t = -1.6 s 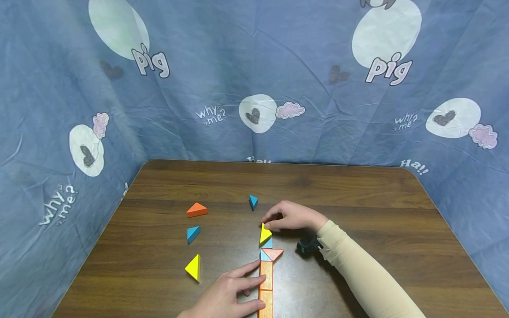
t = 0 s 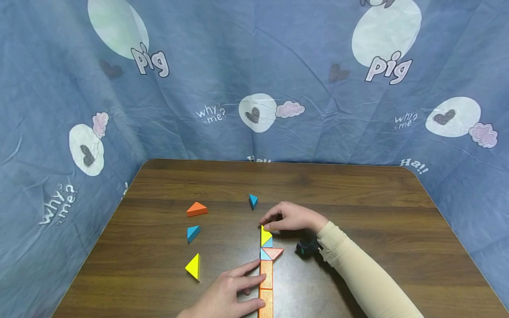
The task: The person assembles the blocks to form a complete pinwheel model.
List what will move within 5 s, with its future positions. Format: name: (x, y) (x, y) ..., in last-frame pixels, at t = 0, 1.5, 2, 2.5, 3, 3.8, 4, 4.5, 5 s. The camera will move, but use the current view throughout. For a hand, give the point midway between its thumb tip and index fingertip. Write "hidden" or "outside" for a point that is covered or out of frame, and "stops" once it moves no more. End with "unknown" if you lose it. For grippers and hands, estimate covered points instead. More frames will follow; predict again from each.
right hand: (255, 226) (264, 286) (262, 293) stops

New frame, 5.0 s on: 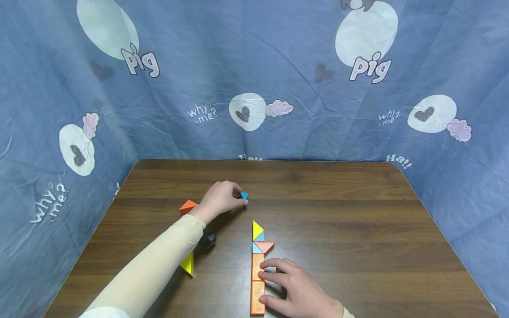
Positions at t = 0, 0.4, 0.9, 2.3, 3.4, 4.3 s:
small blue triangle block: (244, 196) (239, 205) (241, 225) (244, 233) (249, 234) (249, 233)
left hand: (238, 197) (232, 205) (235, 226) (235, 231) (240, 231) (216, 215)

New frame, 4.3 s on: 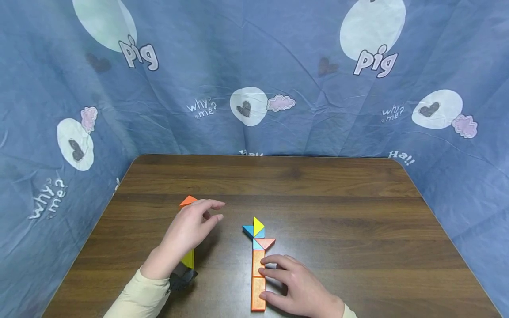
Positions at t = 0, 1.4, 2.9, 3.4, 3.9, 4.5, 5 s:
orange-red triangle block: (188, 201) (190, 201) (224, 221) (234, 230) (236, 233) (239, 233) (241, 233)
left hand: (216, 211) (178, 206) (211, 227) (220, 234) (222, 237) (224, 238) (226, 238)

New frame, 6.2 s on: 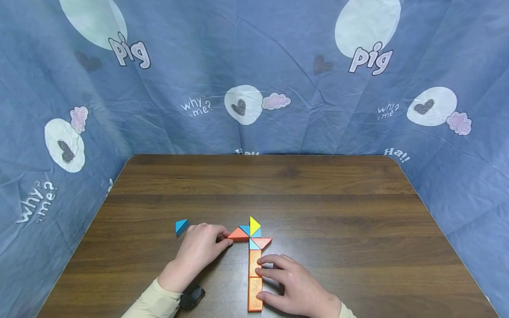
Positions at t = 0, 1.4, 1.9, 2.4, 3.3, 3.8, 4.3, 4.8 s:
small blue triangle block: (180, 225) (181, 226) (177, 221) (190, 224) (226, 238) (237, 247) stops
left hand: (224, 239) (174, 225) (170, 222) (182, 227) (218, 242) (228, 250) stops

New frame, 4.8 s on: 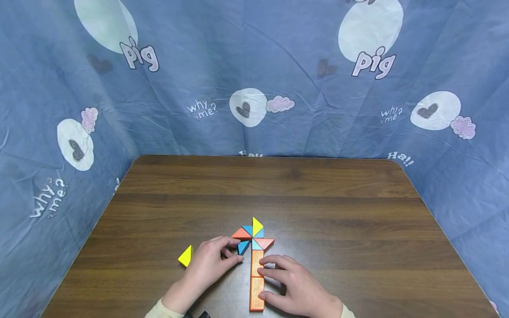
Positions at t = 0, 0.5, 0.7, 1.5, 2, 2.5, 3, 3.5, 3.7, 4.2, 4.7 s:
left hand: (234, 250) (234, 251) (232, 254) (234, 254) (234, 253) (234, 253) (231, 252) (232, 253) (231, 253) (231, 253) (194, 236)

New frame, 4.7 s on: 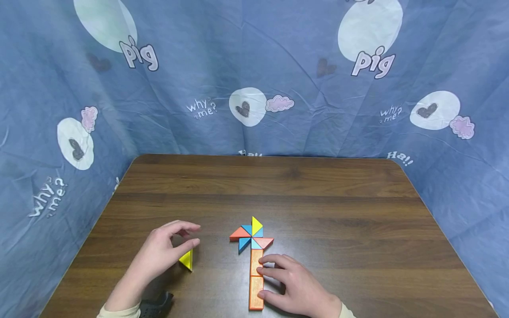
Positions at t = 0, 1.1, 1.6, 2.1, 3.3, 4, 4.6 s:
yellow triangle block: (187, 260) (186, 257) (186, 256) (205, 256) (236, 264) (240, 259) (243, 255)
left hand: (194, 235) (182, 260) (180, 261) (198, 261) (228, 268) (232, 265) (235, 262)

